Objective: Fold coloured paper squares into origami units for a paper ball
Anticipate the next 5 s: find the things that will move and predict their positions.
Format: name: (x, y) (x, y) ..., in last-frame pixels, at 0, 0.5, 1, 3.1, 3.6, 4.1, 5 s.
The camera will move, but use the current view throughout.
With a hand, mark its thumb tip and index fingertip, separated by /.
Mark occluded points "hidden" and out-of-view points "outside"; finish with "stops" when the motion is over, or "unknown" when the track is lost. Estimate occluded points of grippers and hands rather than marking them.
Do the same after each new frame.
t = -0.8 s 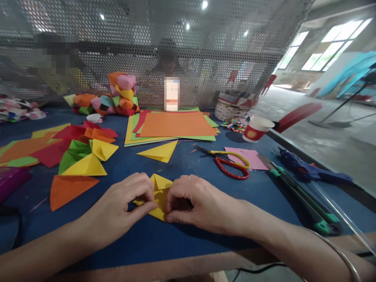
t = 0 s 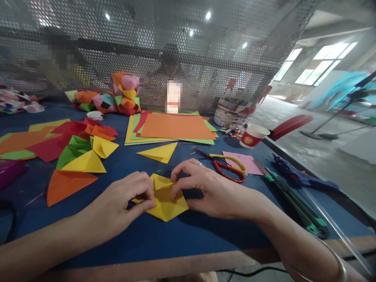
yellow origami paper: (164, 198) (161, 205) (158, 204) (156, 200) stops
right hand: (184, 202)/(174, 205) (166, 219)/(170, 212) (158, 210)/(165, 207) (160, 202)/(166, 203) (161, 203)/(167, 204) (160, 213)/(168, 193) (167, 204)/(173, 186)

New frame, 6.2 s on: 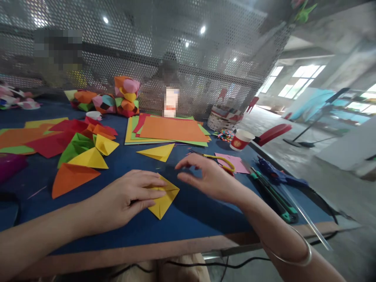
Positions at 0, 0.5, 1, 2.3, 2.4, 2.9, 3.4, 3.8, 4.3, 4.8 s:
yellow origami paper: (161, 195) (162, 196) (162, 199) (159, 199) (159, 199) (160, 198) (160, 197) (162, 196) (156, 197) (154, 199)
red and yellow handled scissors: (224, 163) (212, 162) (178, 218) (174, 201) (174, 200) (193, 180) (198, 187) (195, 183) (192, 180) (176, 207)
left hand: (154, 199)/(168, 196) (156, 199)/(166, 197) (155, 200)/(163, 201) (153, 197)/(155, 207) (153, 197)/(153, 208) (157, 199)/(165, 197) (154, 197)/(170, 189) (160, 194)/(174, 178) (163, 191)/(170, 173) (154, 195)/(165, 184)
right hand: (179, 175)/(177, 169) (206, 168)/(206, 159) (165, 179)/(168, 177) (159, 172)/(163, 173) (158, 174)/(162, 176) (178, 162)/(184, 162) (183, 161)/(188, 164) (180, 160)/(185, 163) (178, 156)/(184, 160) (167, 172)/(175, 174)

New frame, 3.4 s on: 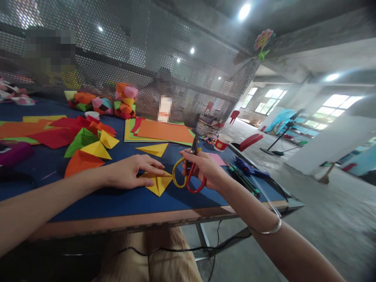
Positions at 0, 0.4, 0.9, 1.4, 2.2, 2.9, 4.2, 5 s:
yellow origami paper: (158, 182) (159, 182) (154, 183) (153, 185) (148, 184) (147, 183) (152, 184) (152, 183)
red and yellow handled scissors: (190, 168) (188, 165) (185, 162) (174, 176) (164, 180) (154, 180) (187, 176) (205, 159)
left hand: (153, 182)/(166, 176) (158, 180)/(169, 168) (161, 178)/(166, 165) (153, 180)/(162, 173) (143, 184)/(159, 178) (145, 180)/(158, 172) (149, 182)/(162, 176) (148, 182)/(157, 167)
right hand: (178, 152)/(181, 155) (176, 151)/(179, 154) (174, 148)/(178, 151) (167, 156)/(172, 161) (157, 158)/(160, 164) (150, 159)/(151, 164) (176, 158)/(181, 160) (195, 158)/(199, 158)

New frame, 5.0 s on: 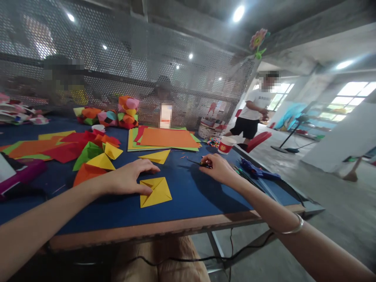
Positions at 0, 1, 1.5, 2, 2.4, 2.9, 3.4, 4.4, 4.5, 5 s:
yellow origami paper: (155, 192) (158, 167) (161, 162) (161, 164) (158, 169) (160, 163) (163, 161) (162, 163) (163, 163) (165, 160)
red and yellow handled scissors: (207, 164) (212, 170) stops
left hand: (151, 191)/(160, 174) (161, 165)/(158, 165) (163, 165)/(158, 164) (162, 161)/(154, 165) (161, 160)/(154, 159) (155, 151)/(148, 150) (160, 166)/(159, 158) (159, 170)/(157, 163) (160, 169)/(157, 160) (159, 158)/(154, 150)
right hand: (198, 164)/(202, 163) (161, 165)/(164, 159) (157, 174)/(159, 170) (160, 169)/(162, 173) (160, 174)/(162, 179) (164, 167)/(165, 174) (164, 165)/(167, 171) (165, 167)/(163, 170) (165, 167)/(163, 169) (164, 165)/(166, 166)

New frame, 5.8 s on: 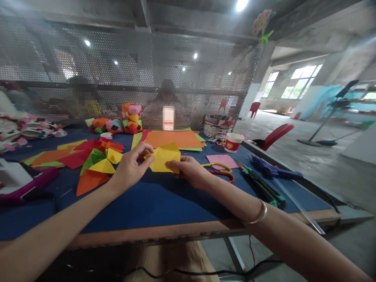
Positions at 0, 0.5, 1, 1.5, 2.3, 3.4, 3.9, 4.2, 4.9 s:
yellow origami paper: (164, 159) (164, 161) (162, 163) (162, 166) (162, 167) (163, 170) (164, 163) (161, 159) (159, 158)
left hand: (157, 156)/(152, 154) (161, 163)/(159, 156) (159, 162)/(158, 155) (159, 159)/(154, 159) (161, 164)/(155, 150) (161, 166)/(154, 169) (157, 158)/(155, 159) (159, 159)/(157, 160) (162, 166)/(160, 168)
right hand: (162, 162)/(167, 165) (161, 163)/(165, 166) (167, 167)/(162, 166) (170, 168)/(161, 170) (166, 171)/(165, 176) (165, 170)/(163, 171) (159, 166)/(158, 169) (159, 169)/(158, 171) (164, 163)/(170, 170)

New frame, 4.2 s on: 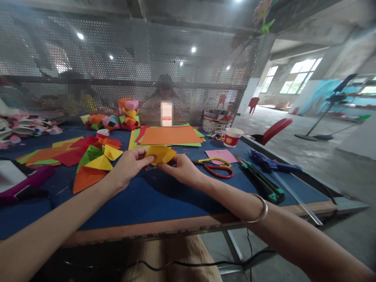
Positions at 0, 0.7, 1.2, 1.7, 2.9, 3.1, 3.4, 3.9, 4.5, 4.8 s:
yellow origami paper: (160, 155) (157, 153) (159, 152) (152, 161) (156, 161) (159, 160) (157, 161) (157, 163) (159, 160) (160, 161)
left hand: (157, 155)/(156, 156) (161, 162)/(158, 164) (162, 165)/(158, 169) (157, 156)/(156, 156) (162, 157)/(161, 162) (163, 157)/(162, 163) (162, 162)/(160, 164) (162, 158)/(159, 161) (160, 161)/(157, 163) (158, 162)/(154, 164)
right hand: (157, 164)/(156, 167) (163, 158)/(169, 165) (165, 157)/(171, 164) (159, 165)/(162, 163) (163, 162)/(163, 153) (164, 163)/(163, 161) (162, 164)/(163, 164) (160, 167)/(164, 168) (164, 162)/(168, 163) (164, 163)/(169, 164)

